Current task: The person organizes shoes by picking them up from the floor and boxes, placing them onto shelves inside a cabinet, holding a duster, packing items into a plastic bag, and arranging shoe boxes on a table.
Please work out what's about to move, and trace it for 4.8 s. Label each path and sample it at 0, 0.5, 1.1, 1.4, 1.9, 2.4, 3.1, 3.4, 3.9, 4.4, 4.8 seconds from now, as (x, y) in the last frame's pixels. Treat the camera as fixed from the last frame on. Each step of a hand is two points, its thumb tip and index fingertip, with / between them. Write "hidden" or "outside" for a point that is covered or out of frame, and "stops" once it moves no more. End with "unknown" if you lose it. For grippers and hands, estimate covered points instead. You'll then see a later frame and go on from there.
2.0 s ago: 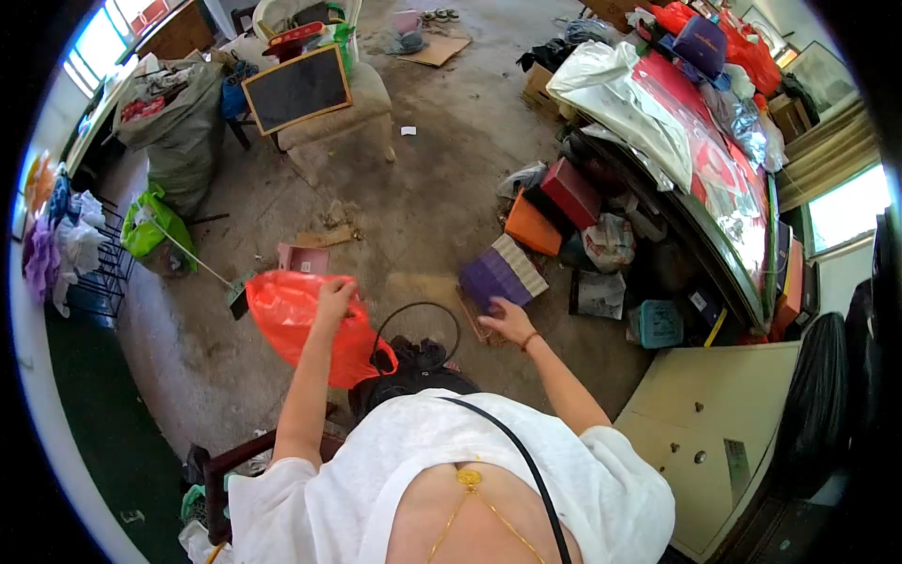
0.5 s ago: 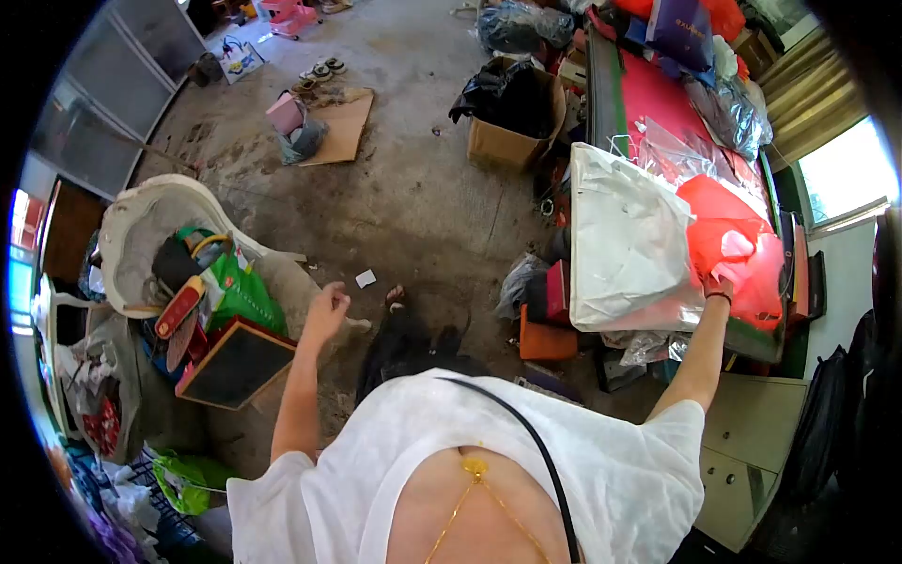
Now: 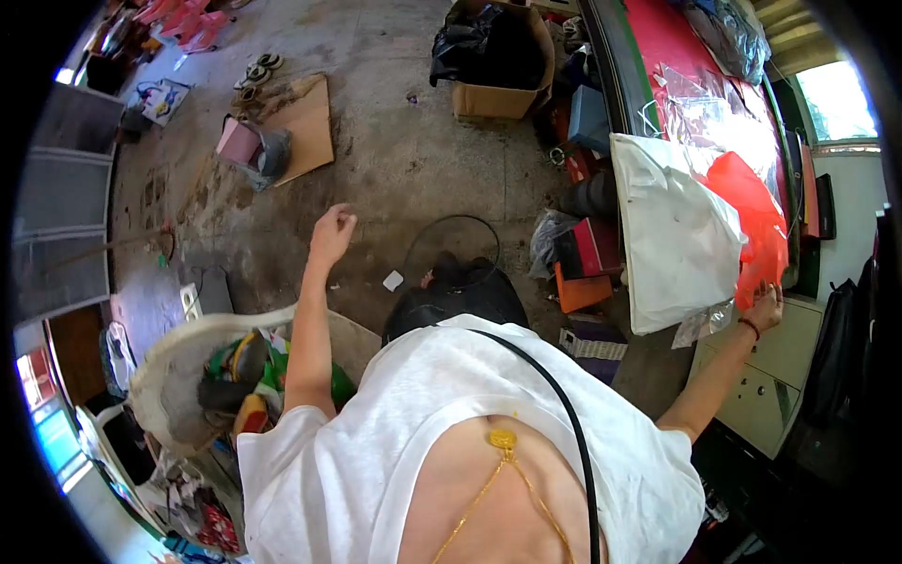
cardboard box with black plastic bags: (496, 59) (496, 59) (496, 59) (494, 50) (488, 73) (473, 60) (401, 20) outside outside stops
white sneaker with black stripes: hidden (573, 28) (573, 28) (573, 28) (573, 28) (573, 28) (573, 28) (573, 28) (573, 28) (573, 23) (552, 8)
left hand: (352, 218)/(345, 207) (376, 70)/(374, 67) (415, 8)/(414, 14) (444, 5)/(437, 5) (464, 3)/outside (425, 7)/(424, 5) (377, 49)/(372, 55) (427, 17)/(423, 18) (517, 17)/(516, 21) (535, 13)/(533, 17) (511, 27)/(508, 27)
right hand: (773, 287)/(774, 283) (617, 96)/(618, 93) (519, 105)/(518, 108) (513, 73)/(515, 90) (507, 107)/(511, 110) (511, 88)/(511, 88) outside (525, 41)/(527, 43) (577, 29)/(579, 29) (566, 30)/(568, 30) (549, 9)/(553, 8)

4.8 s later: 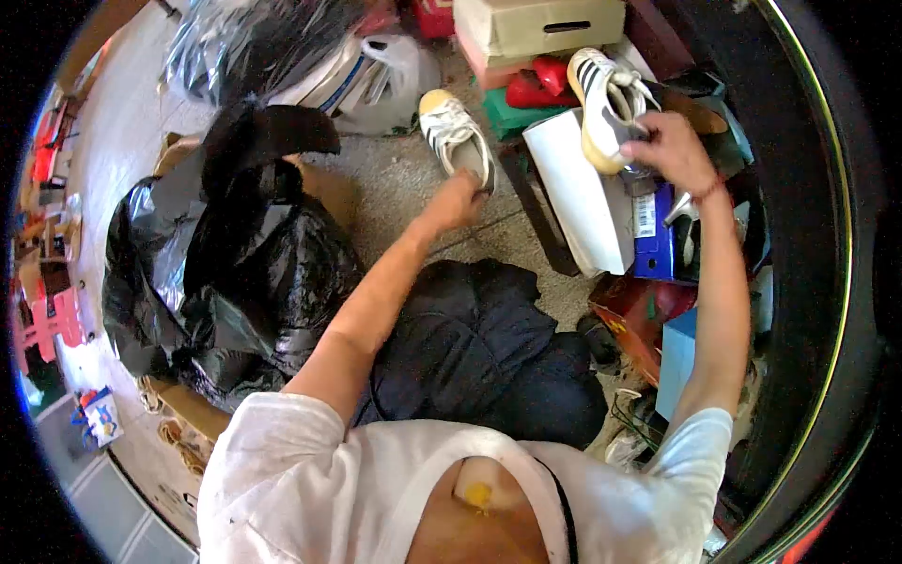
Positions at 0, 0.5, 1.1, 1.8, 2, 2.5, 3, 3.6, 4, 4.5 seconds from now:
white sneaker with black stripes: (455, 138) (417, 202) stops
white sneaker with black stripes: (609, 107) (480, 197) (478, 184) stops
brown low-heeled shoe with tan insole: (695, 150) (695, 150) (697, 161) (646, 152) (643, 148) (607, 144) (517, 174) (472, 240) (468, 234) (467, 230)
brown low-heeled shoe with tan insole: (691, 110) (691, 110) (691, 110) (691, 110) (680, 109) (675, 174) (505, 233) (494, 148) (476, 192) (475, 189)
left hand: (482, 196)/(472, 191) (429, 253)/(426, 252) (470, 218)/(463, 207) (583, 210)/(597, 195) (601, 225)/(602, 202) (538, 201)/(545, 192) (461, 174)/(483, 159) (429, 219)/(437, 216) (439, 209)/(447, 187) (433, 202)/(443, 188)
right hand: (630, 150)/(632, 133) (487, 248)/(491, 242) (632, 160)/(637, 160) (653, 128)/(664, 119) (644, 99)/(663, 105) (658, 203)/(667, 213) (552, 265)/(558, 246) (533, 184)/(538, 167) (510, 218)/(512, 203) (501, 231)/(514, 209)

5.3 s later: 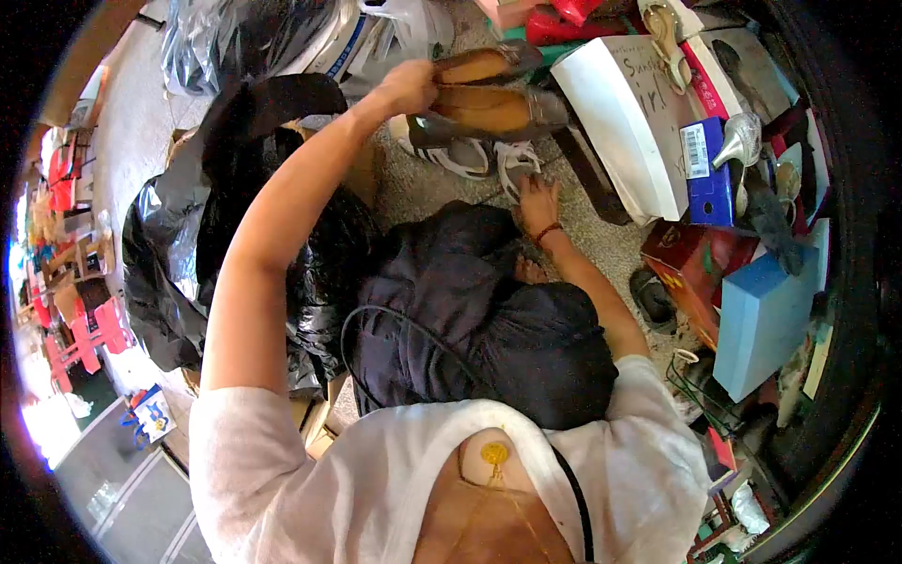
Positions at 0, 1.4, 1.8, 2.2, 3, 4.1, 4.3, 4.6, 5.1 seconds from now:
white sneaker with black stripes: (451, 151) (650, 338) outside outside outside outside outside (764, 552) hidden
white sneaker with black stripes: (517, 166) (673, 347) outside outside hidden hidden hidden hidden hidden
brown low-heeled shoe with tan insole: (496, 110) (523, 204) outside outside outside (763, 544) (772, 529) (790, 520) hidden
brown low-heeled shoe with tan insole: (483, 65) (492, 128) outside outside outside (771, 540) (778, 526) (796, 516) hidden
left hand: (430, 93)/(432, 87) (436, 186)/(420, 170) outside outside outside (768, 545)/(768, 544) (777, 529)/(778, 527) (794, 520)/(794, 518) unknown
right hand: (523, 195)/(523, 180) (625, 371)/(626, 359) outside outside outside outside outside/(738, 563) (759, 551)/(756, 549) unknown

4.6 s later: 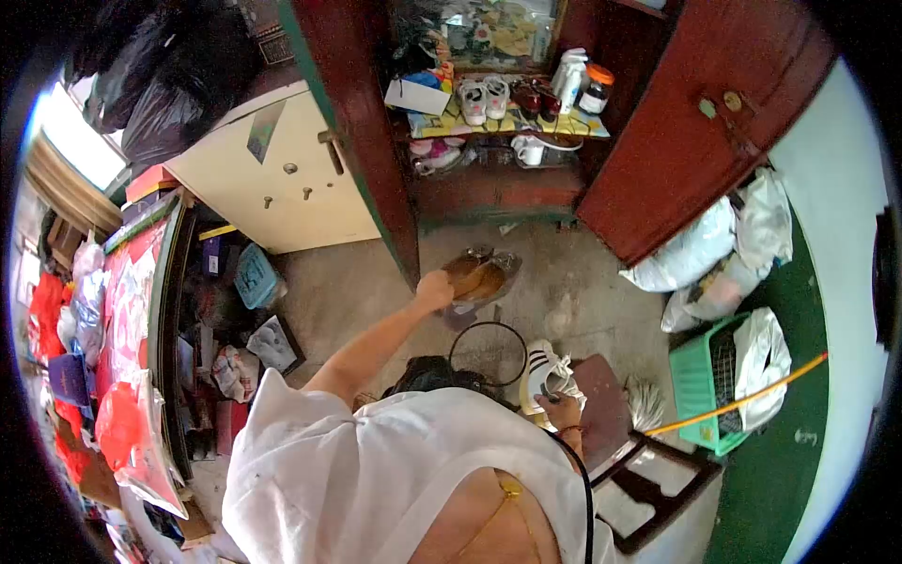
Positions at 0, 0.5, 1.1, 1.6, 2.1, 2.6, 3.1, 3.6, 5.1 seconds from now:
white sneaker with black stripes: (543, 384) (574, 155) (607, 24) outside hidden outside hidden hidden hidden
white sneaker with black stripes: hidden hidden (576, 23) outside hidden outside hidden hidden hidden
brown low-heeled shoe with tan insole: (482, 283) (489, 157) outside outside outside outside hidden hidden hidden
brown low-heeled shoe with tan insole: (464, 268) (467, 143) outside outside outside outside hidden hidden hidden
left hand: (448, 287)/(443, 289) (458, 161)/(457, 158) outside outside outside (443, 362)/(442, 369) (469, 382)/(471, 385) unknown
right hand: (537, 398)/(553, 393) (589, 177)/(596, 178) (645, 40)/(646, 42) (675, 13)/(677, 11) unknown

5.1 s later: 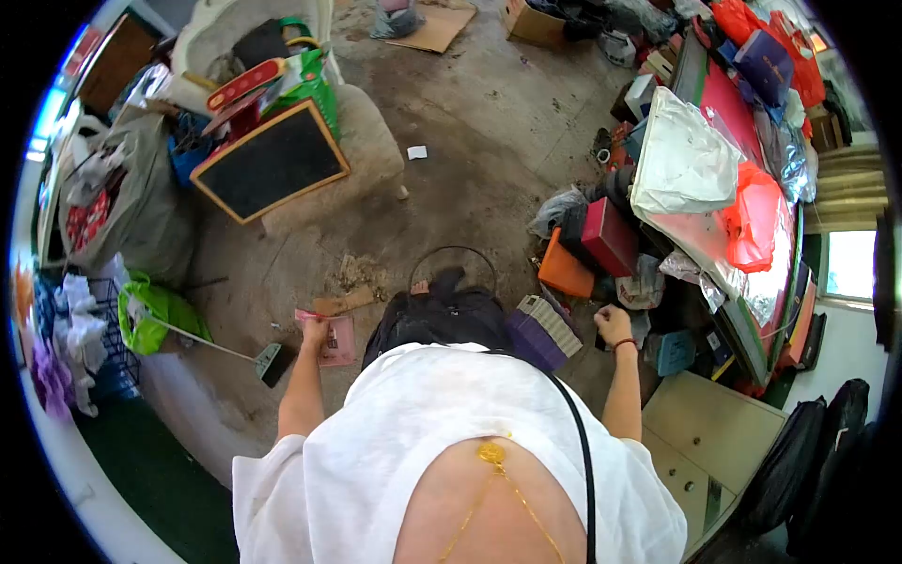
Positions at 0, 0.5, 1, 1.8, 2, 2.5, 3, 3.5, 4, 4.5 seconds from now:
glittery silver high heel: hidden hidden hidden hidden hidden (674, 48) (666, 90) (658, 63) (647, 57) (626, 42)
cream pointed ankle-strap shoe: hidden hidden hidden hidden hidden hidden (679, 112) (679, 112) (678, 111) (677, 141)
left hand: (328, 321)/(330, 322) (395, 133)/(395, 137) (421, 59)/(418, 65) outside (607, 3)/(604, 6) (647, 37)/(644, 39) (647, 71)/(647, 73) (657, 60)/(663, 59) (646, 57)/(647, 57) (632, 46)/(632, 46)
right hand: (597, 315)/(602, 313) (576, 234)/(576, 240) (595, 129)/(593, 133) (633, 64)/(629, 67) (638, 63)/(635, 66) (651, 79)/(649, 81) (658, 108)/(661, 114) (652, 73)/(655, 77) (672, 105)/(676, 111) (670, 139)/(676, 146)

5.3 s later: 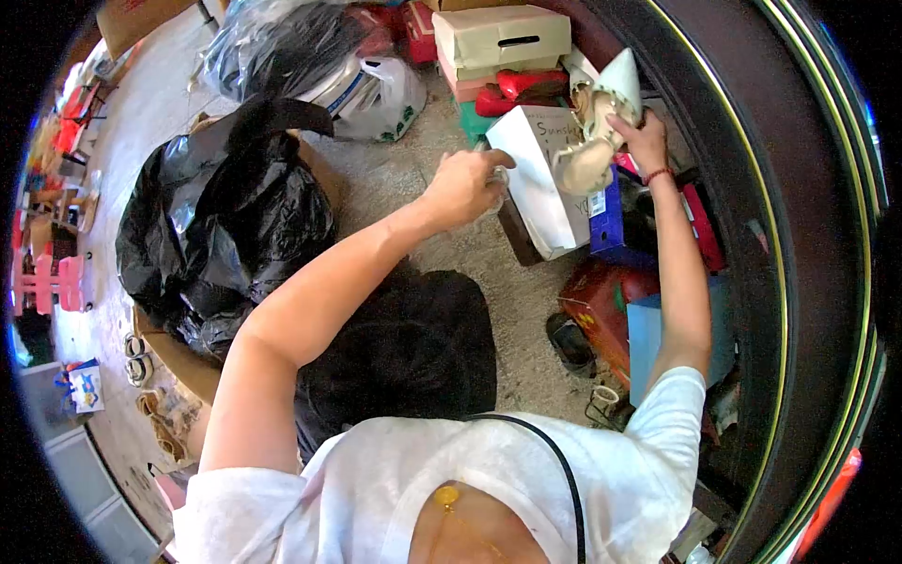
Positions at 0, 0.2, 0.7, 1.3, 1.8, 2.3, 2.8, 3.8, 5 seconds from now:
glittery silver high heel: (486, 195) (475, 202) (448, 222) (436, 217) (452, 196) (471, 217) (461, 220) (456, 236) (443, 234)
cream pointed ankle-strap shoe: (602, 124) (560, 127) (459, 178) (444, 167) (461, 161) (466, 235) (458, 240) (443, 251) hidden
cream pointed ankle-strap shoe: (581, 93) (582, 97) (584, 107) (585, 107) (524, 97) (460, 163) (448, 164) (457, 181) hidden
glittery silver high heel: hidden hidden hidden hidden hidden hidden (631, 199) (535, 181) (501, 133)
left hand: (498, 188)/(508, 166) (498, 185)/(509, 157) (465, 198)/(464, 185) (449, 180)/(444, 173) (457, 135)/(456, 154) (473, 168)/(484, 175) (459, 169)/(473, 170) (474, 185)/(484, 195) (468, 163)/(467, 170)
right hand: (610, 119)/(623, 111) (563, 115)/(565, 114) (558, 137)/(577, 130) (569, 125)/(574, 126) (524, 115)/(517, 107) (556, 169)/(570, 158) (620, 181)/(616, 180) (538, 177)/(537, 149) (464, 205)/(472, 193)

